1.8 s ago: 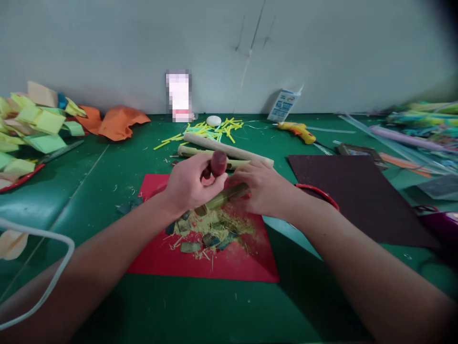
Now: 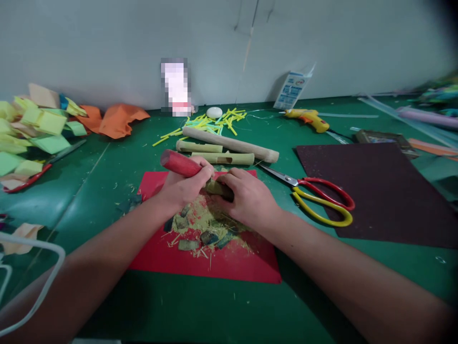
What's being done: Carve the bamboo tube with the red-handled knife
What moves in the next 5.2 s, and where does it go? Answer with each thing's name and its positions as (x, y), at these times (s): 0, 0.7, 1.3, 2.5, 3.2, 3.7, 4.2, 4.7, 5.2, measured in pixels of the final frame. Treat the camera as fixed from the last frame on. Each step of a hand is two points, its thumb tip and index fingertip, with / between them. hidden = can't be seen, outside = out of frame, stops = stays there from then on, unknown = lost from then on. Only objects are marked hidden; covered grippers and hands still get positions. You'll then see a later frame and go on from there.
left hand: (211, 166)/(210, 176) (211, 171)/(206, 183) (215, 166)/(207, 177) (208, 167)/(203, 178) (208, 172)/(199, 184) (211, 168)/(204, 178) stops
right hand: (215, 197)/(219, 190) (215, 196)/(219, 190) (209, 192)/(213, 184) (210, 192)/(219, 187) stops

